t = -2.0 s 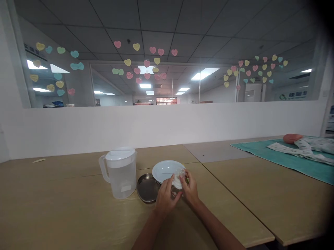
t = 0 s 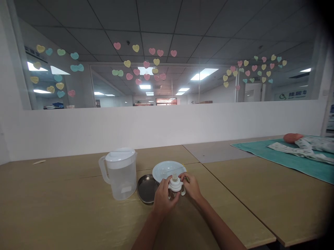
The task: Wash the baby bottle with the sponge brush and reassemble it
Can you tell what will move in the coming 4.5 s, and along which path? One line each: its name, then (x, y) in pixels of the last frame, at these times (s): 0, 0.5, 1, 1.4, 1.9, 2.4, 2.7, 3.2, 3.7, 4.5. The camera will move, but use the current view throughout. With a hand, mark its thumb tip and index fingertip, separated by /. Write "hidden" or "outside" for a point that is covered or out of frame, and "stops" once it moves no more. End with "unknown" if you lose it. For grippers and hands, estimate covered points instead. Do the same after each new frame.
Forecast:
right hand: (185, 181)/(182, 181) (187, 181)/(185, 181) (187, 181)/(187, 181) (187, 180)/(188, 181) (188, 180)/(188, 180) (188, 181)/(186, 183) (185, 178)/(185, 181) (176, 181)/(175, 178) (174, 185)/(174, 181) (182, 181)/(178, 167)

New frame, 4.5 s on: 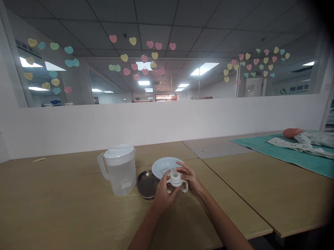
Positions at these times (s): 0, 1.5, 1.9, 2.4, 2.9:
white screw collar ring: (175, 177) (195, 161) (194, 161) (190, 163) (183, 166)
translucent silicone nipple: (175, 172) (201, 162) (200, 163) (196, 165) (189, 166)
right hand: (180, 177)/(177, 163) (193, 164)/(193, 157) (191, 164)/(192, 158) (186, 166)/(189, 161) (182, 167)/(180, 166)

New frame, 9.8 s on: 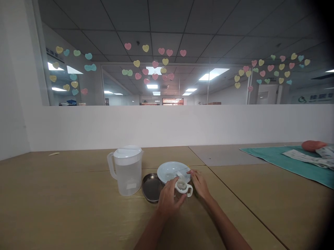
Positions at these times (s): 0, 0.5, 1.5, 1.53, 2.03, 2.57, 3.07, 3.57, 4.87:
clear plastic pitcher with white lid: (128, 171) (128, 171) (138, 164) (139, 164) (153, 163) (154, 164) (131, 170) stops
left hand: (184, 195)/(179, 178) (136, 173)/(115, 174) (138, 147)/(139, 145) (140, 147)/(141, 145) (148, 145)/(151, 143) (149, 147)/(152, 145) (115, 156)/(114, 157) (117, 167)/(104, 165) unknown
right hand: (192, 171)/(187, 174) (187, 180)/(188, 188) (186, 180)/(187, 189) (186, 179)/(187, 189) (186, 178)/(187, 188) (186, 179)/(188, 189) (186, 179)/(187, 188) (195, 176)/(194, 177) (200, 173)/(199, 171)

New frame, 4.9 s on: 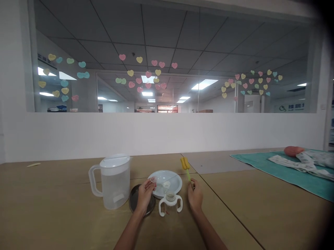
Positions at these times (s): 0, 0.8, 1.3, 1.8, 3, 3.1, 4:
bottle straw with disc and white weight: hidden (152, 183) (149, 178) (137, 176) (137, 209) stops
yellow sponge brush with green handle: (187, 171) (167, 182) (166, 182) (172, 180) (171, 184) (171, 182) (169, 185)
right hand: (190, 182)/(189, 180) (179, 187)/(176, 186) (181, 188)/(175, 185) (187, 185)/(182, 182) (185, 186)/(181, 185) stops

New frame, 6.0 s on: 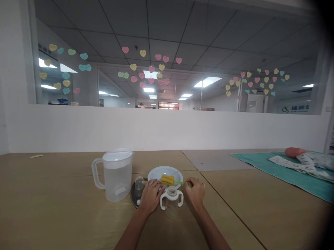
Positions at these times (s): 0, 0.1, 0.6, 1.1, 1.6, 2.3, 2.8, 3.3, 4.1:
translucent silicone nipple: hidden hidden (162, 187) (157, 181) stops
yellow sponge brush with green handle: (174, 182) (174, 182) (174, 181) (172, 180) (173, 180) (174, 177) stops
left hand: (164, 187)/(165, 187) (164, 188)/(166, 188) (165, 188)/(166, 187) (156, 179)/(158, 179) (156, 179)/(158, 175) (155, 181)/(159, 175) (155, 182)/(160, 178) stops

